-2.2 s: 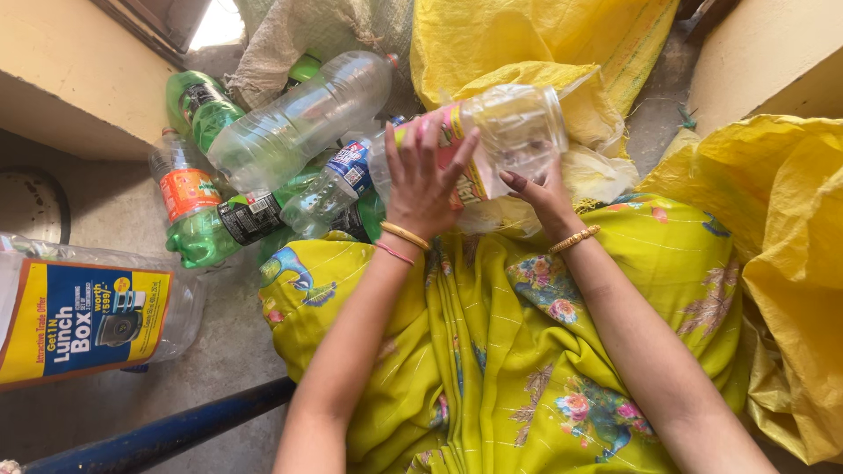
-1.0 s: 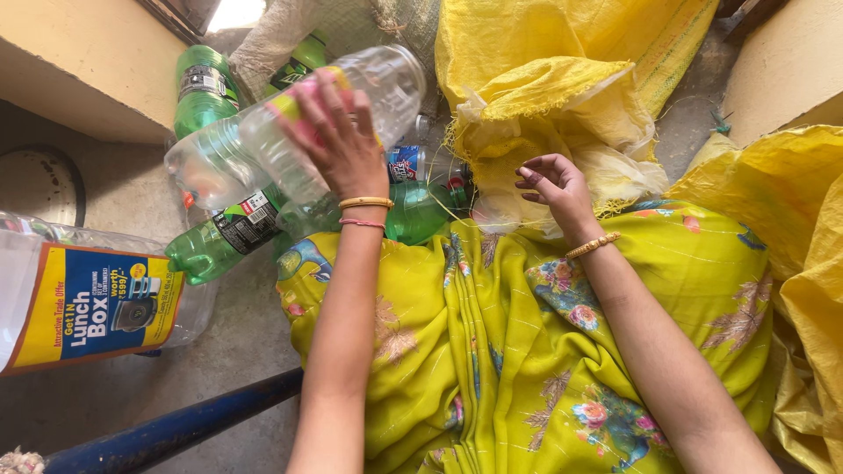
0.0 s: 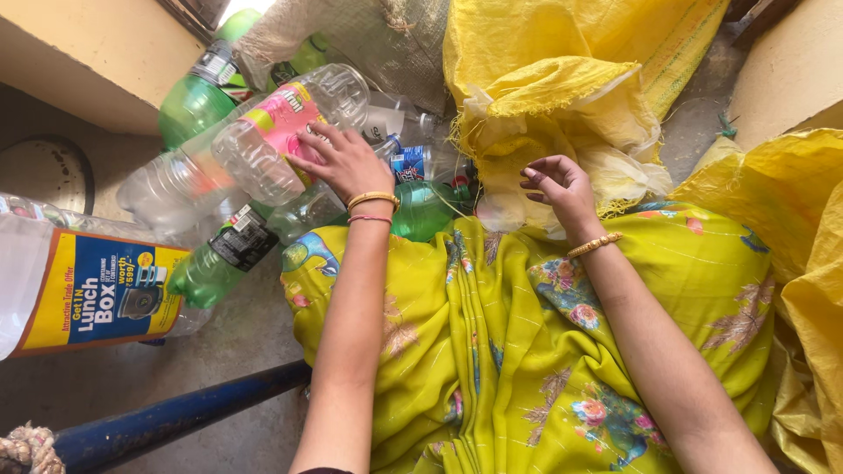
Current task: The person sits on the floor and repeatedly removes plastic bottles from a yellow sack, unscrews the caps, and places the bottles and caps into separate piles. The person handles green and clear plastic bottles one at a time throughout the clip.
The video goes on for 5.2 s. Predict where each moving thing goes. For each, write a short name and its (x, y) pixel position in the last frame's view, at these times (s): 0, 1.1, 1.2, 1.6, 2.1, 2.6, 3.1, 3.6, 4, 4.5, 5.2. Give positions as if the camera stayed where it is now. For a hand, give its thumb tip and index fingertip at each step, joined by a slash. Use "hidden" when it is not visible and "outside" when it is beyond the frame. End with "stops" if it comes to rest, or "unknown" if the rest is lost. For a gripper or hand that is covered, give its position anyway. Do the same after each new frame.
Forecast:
yellow woven sack: (560, 92) (578, 78) (579, 76) (613, 54) (637, 53) (642, 51) (633, 54) (623, 55) (615, 56) (612, 58) (597, 72)
left hand: (362, 150)/(335, 134) (521, 178)/(528, 155) (532, 168)/(541, 143) (564, 135)/(570, 77) (585, 63)/(581, 64) (594, 96)/(613, 23) (551, 51)/(555, 47) (598, 121)/(580, 112) (620, 118)/(587, 109) (613, 121)/(583, 100) (520, 170)/(501, 154)
right hand: (533, 174)/(534, 168) (561, 169)/(570, 140) (568, 171)/(577, 132) (598, 127)/(625, 101) (628, 116)/(665, 51) (682, 94)/(725, 24) (661, 116)/(709, 38) (641, 126)/(676, 61) (631, 126)/(660, 72) (622, 129)/(655, 69) (600, 152)/(634, 89)

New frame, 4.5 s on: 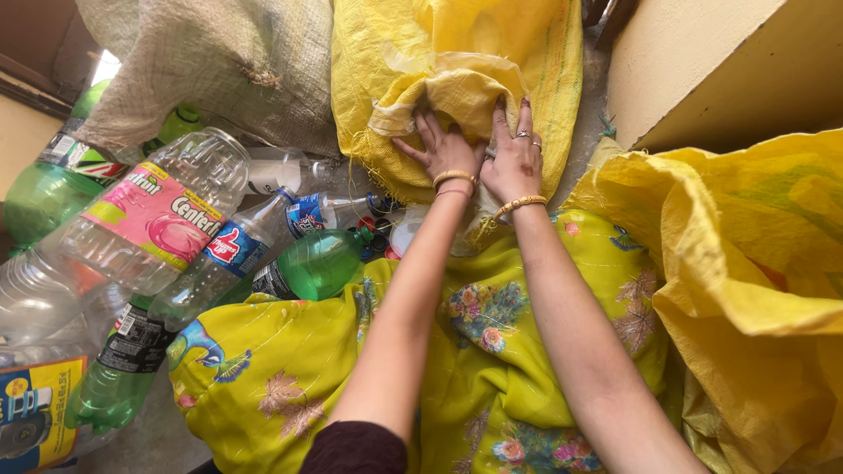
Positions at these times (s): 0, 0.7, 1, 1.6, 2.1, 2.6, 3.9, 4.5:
yellow woven sack: (457, 95) (447, 109) (434, 113) (409, 130) stops
clear bottle with light blue label: hidden (414, 191) (381, 178) (372, 243) (397, 211) (406, 205) (426, 191) (436, 185)
yellow bottle cap: hidden (343, 251) (265, 217) (224, 235) (231, 225) (261, 215) (263, 218) (285, 217)
left hand: (485, 146)/(454, 131) (378, 234)/(358, 219) (325, 183)/(321, 184) (298, 195)/(314, 192) (324, 206)/(306, 201) (317, 194)/(321, 206) (341, 204)/(327, 168) (333, 201)/(337, 181)
right hand: (489, 157)/(500, 98) (478, 180)/(490, 117) (459, 232)/(453, 177) (408, 262)/(410, 189) (421, 244)/(404, 181) (422, 231)/(402, 176) (416, 197)/(421, 161) (428, 189)/(420, 160)

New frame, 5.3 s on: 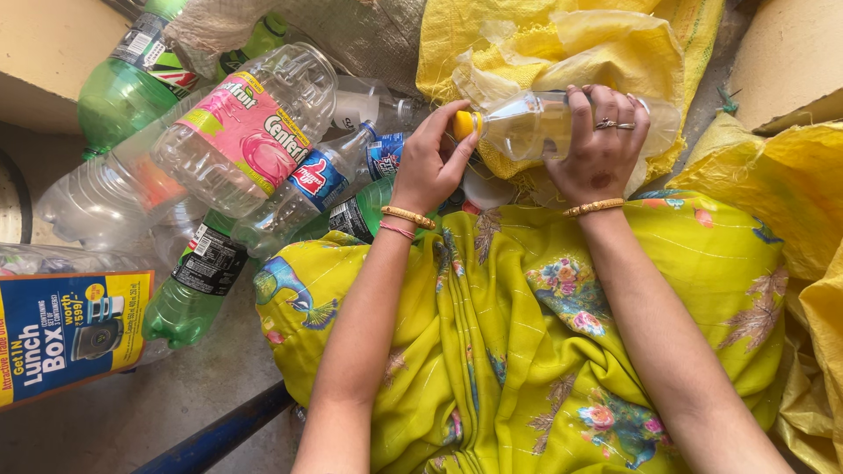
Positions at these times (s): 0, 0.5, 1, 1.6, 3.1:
yellow woven sack: (566, 66) (566, 66) (566, 66) (565, 81) (562, 84)
clear bottle with light blue label: (573, 126) (569, 128) (515, 141) (469, 160) (332, 55)
yellow bottle cap: (464, 124) (498, 218) stops
left hand: (473, 137)/(464, 104) (456, 124)/(459, 118) (539, 184)/(490, 108) (494, 190)/(458, 146) (425, 118)/(398, 72)
right hand: (554, 134)/(575, 95) (551, 138)/(572, 99) (502, 166)/(548, 101) (540, 166)/(561, 128) (532, 172)/(546, 134)

